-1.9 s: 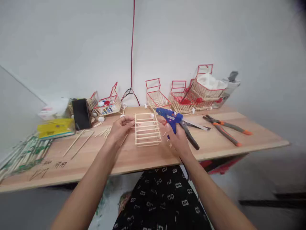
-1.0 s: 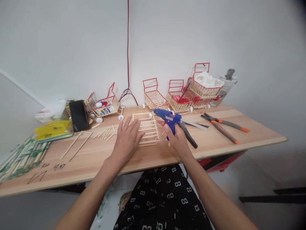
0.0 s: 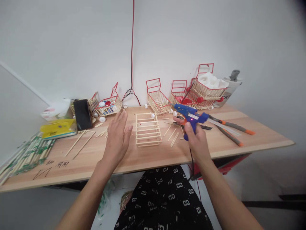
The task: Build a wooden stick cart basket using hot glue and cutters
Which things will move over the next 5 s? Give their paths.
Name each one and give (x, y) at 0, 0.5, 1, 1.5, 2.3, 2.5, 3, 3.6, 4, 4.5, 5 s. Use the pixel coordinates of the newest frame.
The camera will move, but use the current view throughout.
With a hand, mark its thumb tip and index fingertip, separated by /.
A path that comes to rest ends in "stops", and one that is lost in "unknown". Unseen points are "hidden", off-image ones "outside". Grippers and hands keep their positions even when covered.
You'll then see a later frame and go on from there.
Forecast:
blue hot glue gun: (191, 116) (221, 125) (220, 125) (220, 126) (219, 126) (219, 126) (205, 132) (185, 134) stops
short wooden stick: hidden (126, 138) (126, 138) (126, 138) (125, 135) (122, 136) (143, 130) (150, 134) stops
left hand: (131, 126)/(129, 112) (163, 141)/(156, 121) (163, 143)/(155, 123) (121, 135)/(122, 136) (121, 136)/(121, 139) (118, 135)/(119, 136) (143, 131)/(143, 132) (151, 137)/(151, 141) (150, 137)/(151, 139) (151, 137)/(150, 143) (153, 137)/(151, 144)
right hand: (187, 123)/(180, 121) (215, 130)/(206, 132) (214, 130)/(204, 130) unknown

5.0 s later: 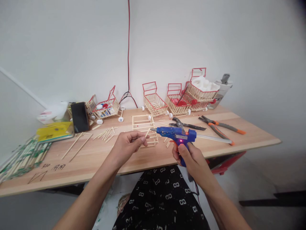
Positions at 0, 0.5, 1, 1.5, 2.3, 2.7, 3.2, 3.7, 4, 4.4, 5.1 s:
blue hot glue gun: (178, 134) (178, 134) (172, 143) (168, 146) (168, 147) (178, 139) (201, 123) stops
short wooden stick: (146, 135) (146, 135) (137, 130) (136, 130) (136, 130) (134, 128) (136, 113) (140, 112) (142, 113) (145, 119) (145, 120)
left hand: (148, 137)/(147, 144) (148, 137)/(147, 144) (139, 126)/(137, 128) (138, 125)/(137, 128) (138, 125)/(137, 127) (136, 123)/(135, 125) (140, 110)/(138, 113) (144, 112)/(143, 114) (145, 114)/(144, 116) (147, 118)/(147, 120) (147, 120)/(147, 122)
right hand: (178, 144)/(177, 156) (178, 144)/(177, 158) (172, 152)/(173, 167) (168, 156)/(172, 172) (169, 157)/(173, 173) (176, 148)/(173, 159) (201, 127)/(192, 133) stops

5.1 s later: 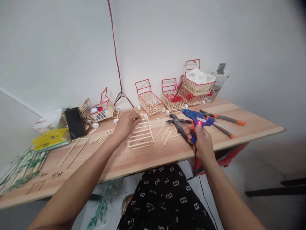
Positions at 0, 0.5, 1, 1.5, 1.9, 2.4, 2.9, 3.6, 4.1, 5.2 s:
left hand: (141, 120)/(141, 123) (142, 119)/(142, 122) (140, 117)/(141, 119) (125, 125)/(128, 121) (135, 132)/(138, 124) (123, 122)/(124, 119) (127, 124)/(126, 123) (127, 124)/(126, 123) (127, 124)/(126, 123) (151, 141)/(144, 122)

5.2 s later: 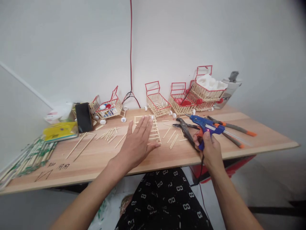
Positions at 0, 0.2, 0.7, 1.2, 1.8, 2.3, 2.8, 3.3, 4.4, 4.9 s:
blue hot glue gun: (207, 126) (207, 125) (208, 126) (207, 126) (207, 126) (207, 126) (208, 127) (187, 141) (179, 142) (179, 142)
short wooden stick: (121, 140) (121, 140) (121, 140) (121, 140) (121, 140) (124, 139) (112, 135) (142, 142) stops
left hand: (158, 142)/(153, 122) (162, 145)/(154, 123) (163, 148)/(154, 126) (161, 142)/(154, 123) (117, 137)/(119, 140) (122, 140)/(122, 143) (114, 137)/(115, 139) (146, 145)/(144, 149) stops
right hand: (206, 131)/(197, 135) (206, 131)/(197, 135) (206, 131)/(197, 136) (206, 131)/(197, 135) (205, 131)/(197, 136) (205, 131)/(197, 136) (205, 132)/(197, 137) (186, 151)/(181, 161) (177, 151)/(179, 166) (177, 151)/(180, 167)

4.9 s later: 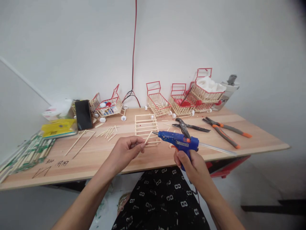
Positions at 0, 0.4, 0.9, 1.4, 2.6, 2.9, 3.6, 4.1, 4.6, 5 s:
blue hot glue gun: (180, 141) (180, 142) (183, 145) (173, 152) (172, 152) (172, 152) (173, 151) (171, 152) (194, 132) (203, 125)
short wooden stick: (147, 139) (147, 139) (140, 135) (140, 132) (139, 132) (139, 132) (140, 132) (139, 132) (130, 115) (139, 109)
left hand: (147, 145)/(146, 149) (147, 145)/(146, 148) (144, 136)/(141, 137) (144, 131)/(141, 132) (142, 131)/(140, 132) (142, 131)/(140, 133) (143, 132)/(141, 133) (141, 131)/(139, 132) (134, 115)/(131, 116) (142, 111)/(140, 111)
right hand: (177, 150)/(180, 165) (177, 151)/(180, 166) (182, 154)/(179, 170) (172, 162)/(175, 176) (171, 162)/(175, 176) (171, 163)/(174, 177) (171, 161)/(175, 175) (170, 161)/(175, 175) (190, 141)/(186, 150) (202, 130)/(194, 135)

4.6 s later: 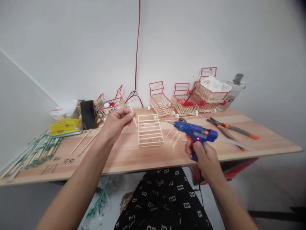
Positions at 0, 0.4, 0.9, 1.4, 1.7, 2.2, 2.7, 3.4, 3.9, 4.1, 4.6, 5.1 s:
blue hot glue gun: (197, 133) (207, 125) (209, 126) (209, 126) (208, 127) (208, 126) (211, 125) (241, 123) (233, 127) (230, 128) (210, 118) (210, 118)
short wooden stick: (133, 115) (142, 109) (144, 111) (148, 116) (149, 117) (149, 117) (148, 117) stops
left hand: (137, 115)/(134, 116) (144, 111)/(143, 111) (146, 112)/(147, 113) (147, 115)/(147, 118) (147, 116)/(147, 118) (147, 116)/(148, 118) (140, 108)/(142, 109) (130, 111)/(131, 111) (129, 114)/(131, 114) (130, 114)/(132, 115) (133, 117)/(135, 117) (137, 119)/(139, 117)
right hand: (193, 141)/(189, 150) (205, 130)/(198, 136) (207, 131)/(198, 137) (207, 131)/(198, 136) (207, 131)/(198, 137) (206, 131)/(198, 137) (210, 130)/(200, 135) (228, 126)/(234, 124) unknown

